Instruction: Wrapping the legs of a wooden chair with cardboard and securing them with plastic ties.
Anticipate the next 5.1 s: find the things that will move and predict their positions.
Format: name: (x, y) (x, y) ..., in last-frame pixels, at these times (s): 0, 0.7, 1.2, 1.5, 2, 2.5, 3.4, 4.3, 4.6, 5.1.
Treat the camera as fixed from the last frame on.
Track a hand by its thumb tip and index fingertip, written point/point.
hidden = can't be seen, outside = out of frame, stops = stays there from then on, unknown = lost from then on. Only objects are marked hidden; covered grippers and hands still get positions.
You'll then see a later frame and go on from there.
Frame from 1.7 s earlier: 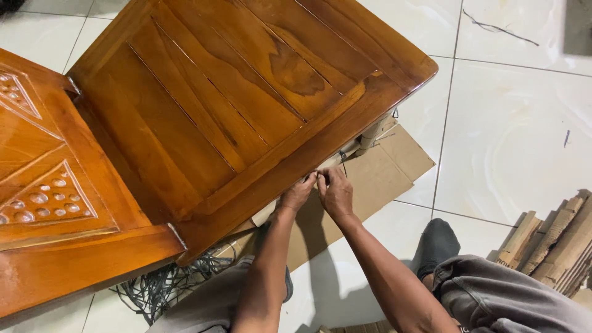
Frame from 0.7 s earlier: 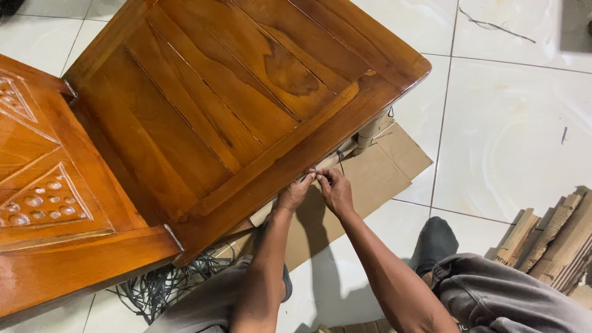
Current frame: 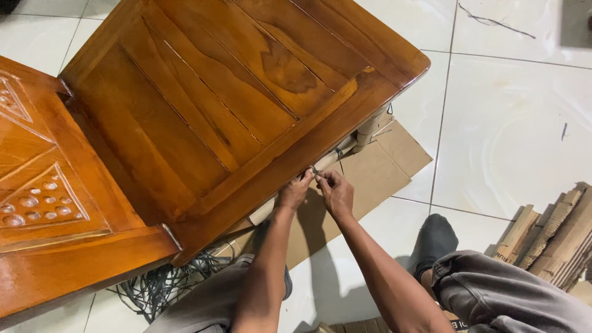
black plastic tie: (314, 172) (315, 173) (313, 172) (303, 193) stops
left hand: (302, 181)/(307, 171) (303, 179)/(308, 169) (301, 174)/(305, 166) (301, 168)/(300, 169) (283, 192)/(270, 172) (265, 197)/(257, 194) (259, 260)/(259, 259) (223, 300)/(214, 295) (217, 303)/(207, 295) (216, 298)/(213, 291)
right hand: (319, 180)/(318, 179) (321, 184)/(321, 186) (319, 196)/(321, 198) (318, 209)/(321, 211) (324, 224)/(327, 224) (328, 235)/(330, 235) (287, 267)/(291, 264) (269, 290)/(274, 283) (270, 291)/(273, 284) (277, 286)/(280, 280)

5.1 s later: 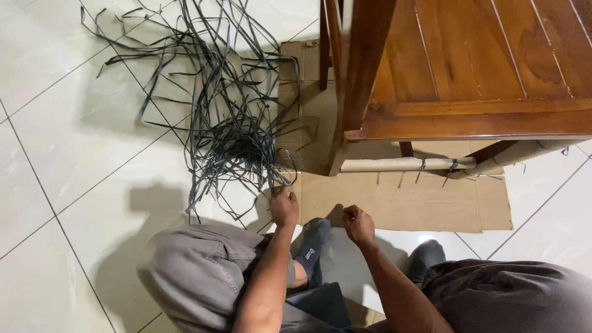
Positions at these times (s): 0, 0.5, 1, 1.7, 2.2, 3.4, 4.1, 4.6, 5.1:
black plastic tie: (280, 183) (336, 200) (366, 210) (383, 194) (377, 178) (375, 174) (374, 171) (370, 165) (372, 154)
left hand: (292, 195)/(292, 189) (346, 218)/(348, 214) (348, 228)/(352, 229) (368, 164)/(371, 143) (364, 162)/(363, 154) (376, 153)/(369, 149) (367, 155)/(369, 154) (371, 155)/(360, 158) (381, 151)/(369, 157)
right hand: (343, 214)/(344, 213) (358, 195)/(351, 200) (366, 194)/(362, 196) (381, 185)/(379, 189) (379, 173)/(376, 174) (378, 159)/(377, 164) (379, 156)/(376, 162) (373, 166)/(371, 166) (377, 151)/(373, 153)

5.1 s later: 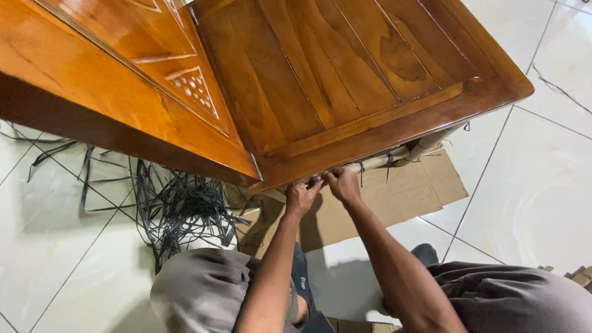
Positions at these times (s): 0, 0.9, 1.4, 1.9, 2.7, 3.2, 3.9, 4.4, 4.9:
left hand: (328, 177)/(319, 184) (323, 176)/(319, 177) (320, 184)/(324, 174) (317, 174)/(317, 175) (321, 172)/(308, 171) (317, 168)/(307, 173) (315, 171)/(307, 177) (317, 171)/(304, 176) (321, 170)/(312, 174)
right hand: (326, 175)/(324, 176) (337, 184)/(336, 179) (327, 187)/(329, 177) (327, 185)/(328, 190) (328, 192)/(328, 193) stops

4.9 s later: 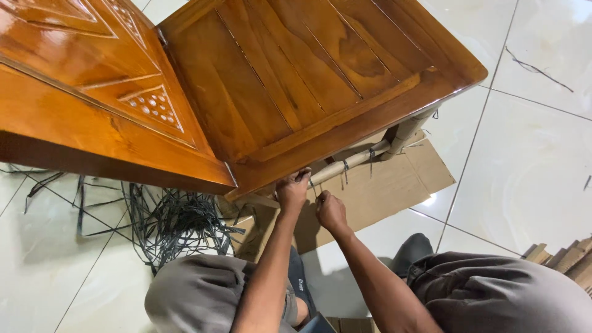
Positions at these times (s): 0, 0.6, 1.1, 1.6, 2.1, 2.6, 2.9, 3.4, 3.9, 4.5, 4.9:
left hand: (309, 176)/(300, 180) (299, 172)/(291, 178) (303, 175)/(293, 172) (310, 179)/(311, 172) (314, 184)/(317, 172) (313, 184)/(313, 179) (314, 183)/(313, 175) (313, 181)/(310, 175) (318, 185)/(314, 179) (300, 176)/(297, 187) (299, 182)/(298, 180)
right hand: (317, 200)/(319, 201) (318, 202)/(321, 202) (312, 204)/(314, 206) (319, 195)/(319, 195) (311, 192)/(311, 193) (318, 185)/(320, 184) (317, 184)/(324, 182) (316, 186)/(315, 187) (317, 183)/(319, 188) (316, 193)/(317, 195) (315, 198)/(317, 199)

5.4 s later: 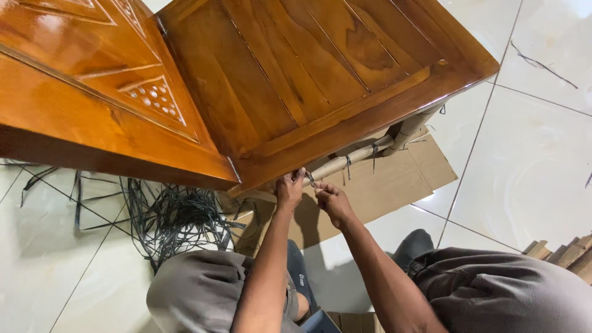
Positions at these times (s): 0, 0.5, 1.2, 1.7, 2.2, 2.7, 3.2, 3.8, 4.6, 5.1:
right hand: (316, 193)/(314, 187) (321, 187)/(319, 183) (315, 180)/(315, 180) (315, 181)/(316, 182) (317, 181)/(318, 178) (316, 183)/(317, 182) (315, 183)/(315, 182) (315, 182)/(315, 180) (315, 188)/(316, 190) (314, 196)/(315, 198)

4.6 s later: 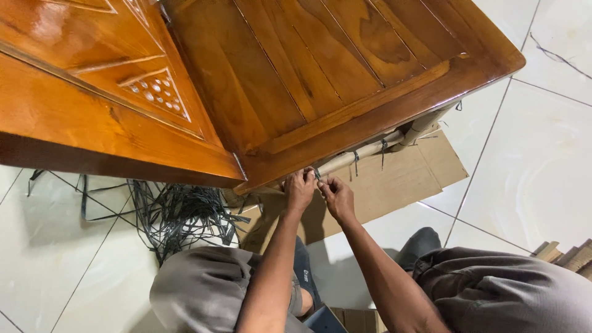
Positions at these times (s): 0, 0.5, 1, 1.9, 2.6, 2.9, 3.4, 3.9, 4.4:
black plastic tie: (317, 175) (314, 178) (281, 196) stops
left hand: (312, 173)/(310, 174) (309, 173)/(308, 171) (299, 177)/(303, 166) (306, 136)/(293, 100) (272, 142)/(262, 96) (270, 134)/(258, 96) (388, 142)/(388, 130) (431, 174)/(439, 170) (428, 163)/(431, 160)
right hand: (319, 184)/(321, 185) (318, 192)/(319, 194) (325, 193)/(326, 195) outside (412, 28)/(424, 26) (414, 48)/(429, 39) (432, 93)/(430, 69) (513, 141)/(510, 129) (529, 137)/(524, 130)

